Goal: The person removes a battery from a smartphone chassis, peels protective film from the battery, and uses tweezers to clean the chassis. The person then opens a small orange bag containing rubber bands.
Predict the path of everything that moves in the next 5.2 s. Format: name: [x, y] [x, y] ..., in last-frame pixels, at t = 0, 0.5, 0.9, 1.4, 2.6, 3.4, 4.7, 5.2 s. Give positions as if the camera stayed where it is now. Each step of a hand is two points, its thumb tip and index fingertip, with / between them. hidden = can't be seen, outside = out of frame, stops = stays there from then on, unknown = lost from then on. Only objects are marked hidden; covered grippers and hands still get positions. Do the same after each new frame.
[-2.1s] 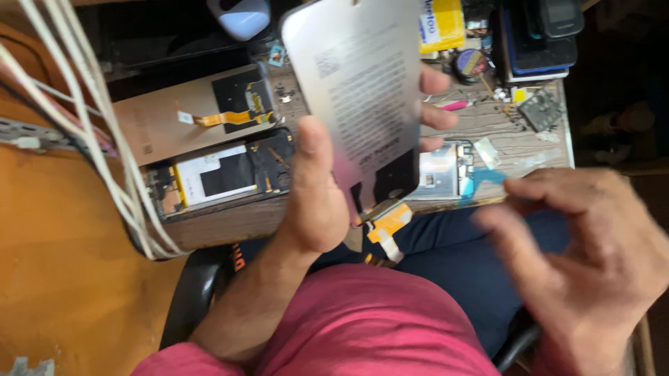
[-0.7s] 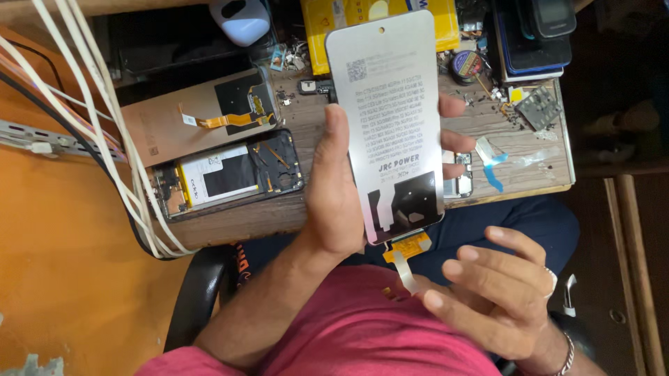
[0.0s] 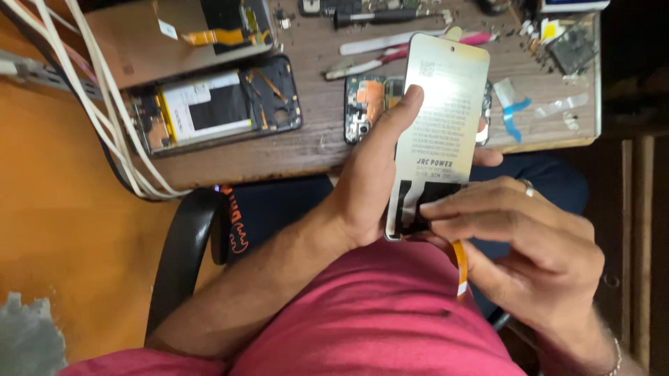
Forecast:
silver phone display panel with orange flex cable: [441, 136] [437, 130] [424, 117] [443, 90] [432, 85] [422, 84] [434, 80] [433, 73]
left hand: [406, 90]/[477, 116] [405, 68]/[476, 125] [389, 51]/[475, 113] [400, 9]/[514, 91] [360, 145]/[414, 77] [376, 208]/[376, 45] [363, 213]/[386, 48] [367, 204]/[381, 49]
right hand: [438, 243]/[446, 222] [420, 230]/[416, 179] [408, 218]/[392, 156] [420, 205]/[408, 126] [394, 201]/[379, 124] [379, 200]/[358, 113] [382, 192]/[375, 108] [379, 188]/[374, 98]

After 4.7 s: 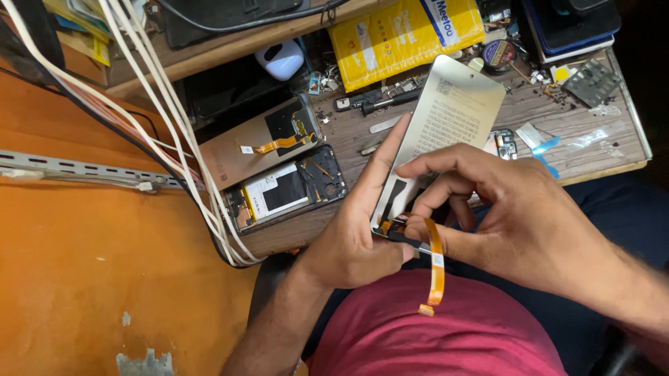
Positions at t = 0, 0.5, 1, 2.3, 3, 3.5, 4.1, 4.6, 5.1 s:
silver phone display panel with orange flex cable: [444, 141] [443, 135] [462, 126] [459, 107] [443, 124] [429, 127] [435, 129] [438, 134] [433, 136]
left hand: [406, 251]/[404, 124] [408, 243]/[402, 123] [416, 230]/[416, 123] [415, 229]/[426, 127] [409, 218]/[420, 129] [405, 212]/[413, 140] [408, 215]/[421, 142] [409, 190]/[429, 150] [359, 171]/[411, 146]
right hand: [419, 233]/[402, 169] [417, 229]/[400, 162] [428, 231]/[421, 160] [424, 208]/[482, 99] [425, 192]/[540, 50] [418, 222]/[450, 112] [421, 227]/[425, 151] stops

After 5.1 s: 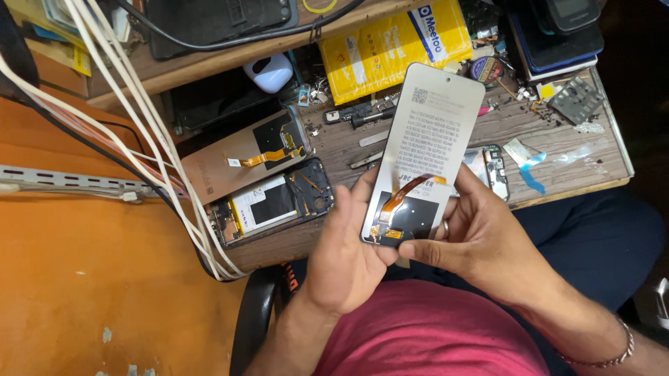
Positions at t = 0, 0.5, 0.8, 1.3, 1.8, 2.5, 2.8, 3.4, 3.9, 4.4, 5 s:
silver phone display panel with orange flex cable: [422, 155] [422, 156] [420, 159] [431, 149] [437, 145] [439, 153] [432, 154] [432, 157] [432, 162] [441, 161] [504, 135]
left hand: [347, 191]/[400, 164] [396, 234]/[406, 162] [378, 206]/[403, 158] [390, 186]/[415, 153] [383, 187]/[417, 151] [431, 244]/[425, 167] [428, 235]/[422, 166] [431, 244]/[421, 166] [404, 204]/[421, 165] [434, 241]/[433, 165] [367, 221]/[368, 186]
right hand: [407, 249]/[413, 166] [409, 247]/[409, 166] [419, 233]/[415, 159] [424, 222]/[427, 151] [446, 190]/[436, 141] [452, 198]/[435, 154] [447, 199]/[428, 155] [446, 202]/[430, 154] [445, 201]/[427, 161] [453, 200]/[435, 158] [536, 161]/[530, 123]

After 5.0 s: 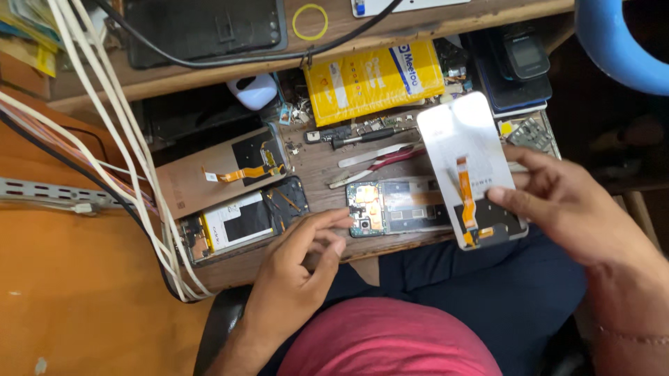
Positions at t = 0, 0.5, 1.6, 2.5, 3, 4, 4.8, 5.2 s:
silver phone display panel with orange flex cable: [471, 170] [528, 165] [440, 161] [424, 165] stops
phone chassis with white and black inner plate: [410, 205] [411, 205] [349, 172] [391, 214] [382, 284] [312, 301] [317, 298] [326, 281]
metal tweezers: [374, 155] [374, 155] [374, 155] [374, 155] [374, 155] [337, 157] [320, 132] [497, 276]
left hand: [344, 248]/[346, 212] [403, 241]/[406, 182] [298, 164]/[366, 168] [338, 185]/[415, 202] [340, 244]/[416, 268] [281, 263]/[359, 271] [289, 254]/[356, 271] [293, 238]/[371, 237]
right hand: [498, 195]/[492, 159] [557, 175]/[541, 146] [459, 173]/[455, 140] [502, 152]/[500, 115] [414, 199]/[402, 192] [363, 153]/[350, 148] [315, 139]/[304, 128] [554, 233]/[535, 226]

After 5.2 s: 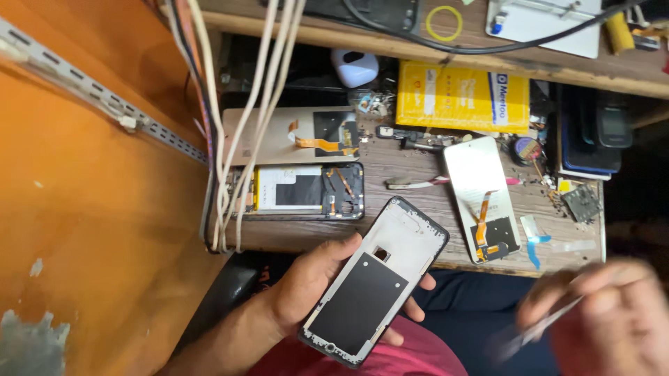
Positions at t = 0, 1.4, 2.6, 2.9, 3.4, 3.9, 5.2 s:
phone chassis with white and black inner plate: [374, 282] [437, 367] [439, 375] [439, 375] [438, 373] [435, 374] [438, 364]
metal tweezers: [538, 327] [560, 374] outside outside outside outside outside
left hand: [353, 232]/[422, 253] [454, 300]/outside [454, 309]/outside [455, 311]/outside [455, 311]/outside [452, 313]/outside [447, 302]/outside
right hand: [599, 303]/[580, 291] [524, 332]/[539, 343] [525, 336]/[541, 346] [509, 338]/[531, 348] [517, 339]/[539, 349] [521, 337]/[542, 346] [568, 359]/[584, 375]

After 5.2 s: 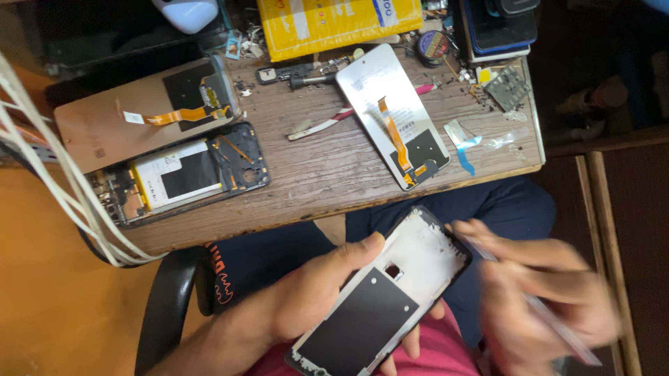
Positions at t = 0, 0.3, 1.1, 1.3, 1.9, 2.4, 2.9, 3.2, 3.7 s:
phone chassis with white and black inner plate: [376, 298] [372, 273] [405, 281] [418, 301] [407, 302] [406, 314] [402, 309] [381, 233] [414, 161]
metal tweezers: [528, 298] [597, 294] [589, 268] [530, 275] [518, 276] [522, 284] [520, 285] [610, 216] [596, 202]
left hand: [375, 234]/[422, 311] [360, 200]/[421, 260] [396, 204]/[470, 266] [400, 245]/[438, 259] [384, 234]/[455, 307] [388, 247]/[456, 320] [384, 249]/[455, 318] [353, 154]/[435, 192] [404, 76]/[479, 130]
right hand: [497, 255]/[517, 264] [551, 276]/[564, 266] [555, 255]/[581, 232] [502, 254]/[524, 240] [477, 232]/[492, 224] [483, 230]/[493, 227] [479, 226]/[490, 226] [571, 207]/[578, 208] [601, 182]/[559, 180]

